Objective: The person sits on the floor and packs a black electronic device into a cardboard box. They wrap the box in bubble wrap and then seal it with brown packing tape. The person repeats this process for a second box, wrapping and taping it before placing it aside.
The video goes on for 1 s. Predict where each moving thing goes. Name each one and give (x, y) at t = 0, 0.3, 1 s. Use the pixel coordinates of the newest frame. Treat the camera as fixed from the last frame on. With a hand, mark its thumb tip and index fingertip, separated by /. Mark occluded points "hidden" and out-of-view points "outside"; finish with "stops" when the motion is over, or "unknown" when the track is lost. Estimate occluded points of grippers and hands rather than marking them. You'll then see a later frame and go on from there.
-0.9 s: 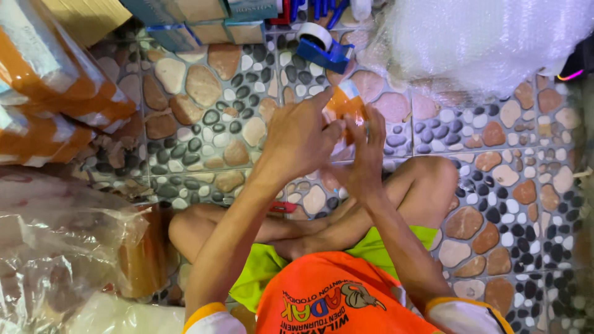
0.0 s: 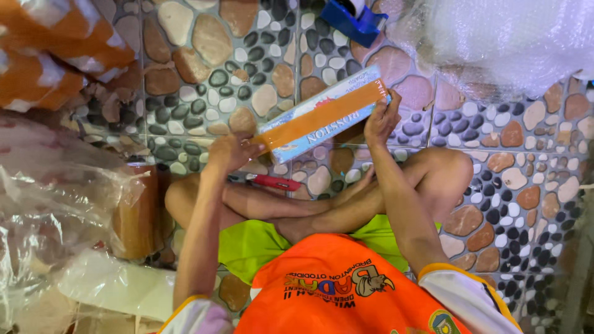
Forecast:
red utility knife: (275, 182) (275, 182) (316, 175)
left hand: (258, 147)/(252, 139) (273, 144)/(249, 149) (259, 143)/(261, 137)
right hand: (387, 99)/(389, 90) (355, 132)/(362, 134) (310, 194)/(310, 178)

